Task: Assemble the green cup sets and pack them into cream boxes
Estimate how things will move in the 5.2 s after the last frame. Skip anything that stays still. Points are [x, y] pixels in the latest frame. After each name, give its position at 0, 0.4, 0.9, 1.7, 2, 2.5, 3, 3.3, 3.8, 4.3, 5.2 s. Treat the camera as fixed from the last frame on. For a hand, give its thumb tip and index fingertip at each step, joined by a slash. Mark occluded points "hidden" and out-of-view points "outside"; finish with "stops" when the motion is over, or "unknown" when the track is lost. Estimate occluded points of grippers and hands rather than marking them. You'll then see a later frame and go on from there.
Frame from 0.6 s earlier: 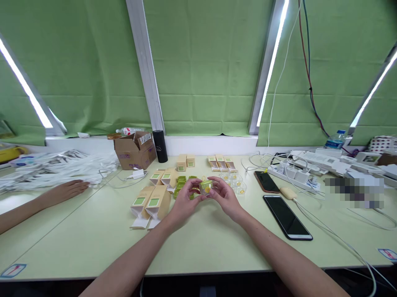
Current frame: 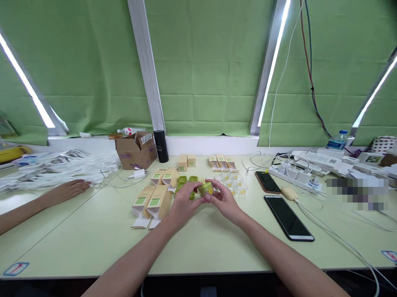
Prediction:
green cup set with clear lid: [206, 189] [217, 183] [212, 185] [205, 203] [206, 205] [205, 205] [205, 209] stops
cream box with green label: [214, 163] [214, 163] [214, 163] [214, 163] [214, 163] [214, 163] [210, 160] [205, 152] [187, 172] [189, 171] [207, 199]
left hand: [207, 198]/[202, 186] [199, 190]/[200, 184] [201, 188]/[200, 186] [207, 209]/[211, 196] [207, 212]/[213, 199] [207, 211]/[212, 198] [200, 192]/[203, 190] [195, 183]/[198, 180] [186, 176]/[192, 178] [194, 186]/[186, 172] [198, 199]/[201, 189]
right hand: [206, 196]/[206, 181] [223, 178]/[218, 180] [216, 187]/[218, 176] [227, 175]/[222, 172] [221, 174]/[217, 176] [214, 171]/[216, 174] [216, 168]/[213, 169] [216, 176]/[209, 170] [208, 205]/[203, 209] [218, 192]/[216, 182] [216, 197]/[215, 178]

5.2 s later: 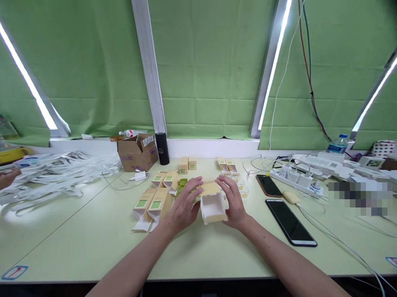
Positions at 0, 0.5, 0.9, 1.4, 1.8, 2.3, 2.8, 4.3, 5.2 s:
cream box with green label: [212, 202] [203, 182] [206, 185] [208, 187] [206, 187] [207, 187] [207, 188] [204, 184] [205, 184]
left hand: [200, 202]/[204, 192] [196, 186]/[189, 176] [199, 187]/[195, 181] [203, 196]/[203, 184] [203, 194]/[203, 183] [203, 193]/[204, 185] [204, 195]/[204, 185] [201, 193]/[199, 182] [203, 194]/[201, 185]
right hand: [218, 200]/[218, 181] [215, 201]/[214, 183] [215, 199]/[208, 185] [214, 196]/[210, 182] [212, 196]/[209, 181] [213, 193]/[210, 181] [214, 191]/[210, 182] [211, 199]/[209, 182] [210, 197]/[208, 183]

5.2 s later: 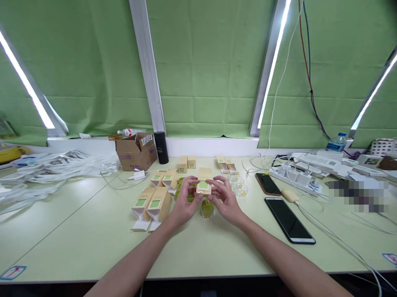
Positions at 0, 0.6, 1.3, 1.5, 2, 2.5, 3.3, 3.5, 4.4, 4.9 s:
green cup set with clear lid: [207, 209] [207, 209] [207, 209] [207, 209] [208, 206] [215, 203] [215, 204] [215, 204] [212, 186] [211, 190]
cream box with green label: [204, 183] [204, 182] [203, 174] [195, 175] [186, 180] [195, 189] [201, 202] [201, 202] [204, 204] [205, 206]
left hand: [202, 193]/[200, 184] [202, 192]/[200, 186] [197, 189]/[196, 175] [196, 187]/[188, 173] [188, 182]/[180, 173] [194, 191]/[190, 176] [195, 198]/[196, 200] [197, 197]/[200, 199] [194, 197]/[200, 183] [192, 202]/[202, 184]
right hand: [209, 195]/[207, 182] [211, 193]/[207, 182] [209, 201]/[209, 178] [209, 208]/[204, 184] [207, 212]/[203, 199] [216, 210]/[212, 199] [217, 211]/[214, 201] [217, 211]/[215, 201] [217, 190]/[214, 180] [213, 195]/[210, 183]

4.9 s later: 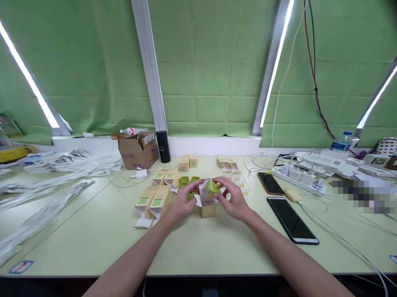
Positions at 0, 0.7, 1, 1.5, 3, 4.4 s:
green cup set with clear lid: [213, 189] [208, 199] [208, 201] [207, 203] [208, 203] hidden
left hand: [194, 201]/[204, 183] [194, 201]/[204, 182] [194, 202]/[205, 182] [195, 202]/[205, 182] [199, 196]/[205, 183] [203, 198]/[203, 188]
right hand: [215, 194]/[212, 182] [213, 197]/[210, 200] [212, 195]/[209, 199] [210, 197]/[208, 200] [212, 191]/[215, 189] [210, 196]/[212, 187]

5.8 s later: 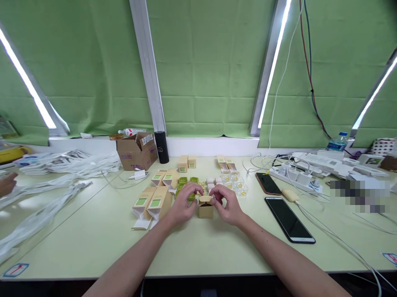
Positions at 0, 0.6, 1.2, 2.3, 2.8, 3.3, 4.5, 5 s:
cream box with green label: [205, 207] [206, 208] [206, 208] [206, 207] [205, 207] [205, 207] [206, 204] [205, 194]
left hand: [198, 200]/[202, 197] [200, 204]/[202, 203] [200, 206]/[201, 206] [199, 202]/[201, 204] [194, 198]/[196, 203] [196, 194]/[198, 200] [208, 208]/[212, 189] [203, 196]/[212, 184]
right hand: [211, 200]/[211, 199] [211, 205]/[212, 204] [214, 207]/[213, 207] [214, 209]/[214, 208] [218, 201]/[218, 197] [213, 209]/[216, 202] [224, 194]/[221, 191] [221, 191]/[219, 188]

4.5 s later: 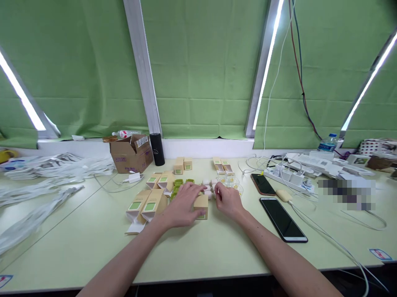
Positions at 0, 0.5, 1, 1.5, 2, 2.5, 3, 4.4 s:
cream box with green label: [201, 207] [201, 196] [190, 166] [190, 170] [188, 166] stops
left hand: [204, 210]/[207, 192] [199, 198]/[208, 186] [188, 167]/[193, 160] [185, 174]/[192, 165] [193, 178]/[192, 176] [195, 176]/[193, 170] [195, 176]/[192, 168] [184, 203]/[188, 209]
right hand: [220, 196]/[216, 194] [217, 193]/[215, 190] [216, 193]/[213, 190] [215, 194]/[211, 190] [214, 195]/[210, 191] [213, 196]/[210, 191] [213, 196]/[210, 192] [208, 201]/[204, 194]

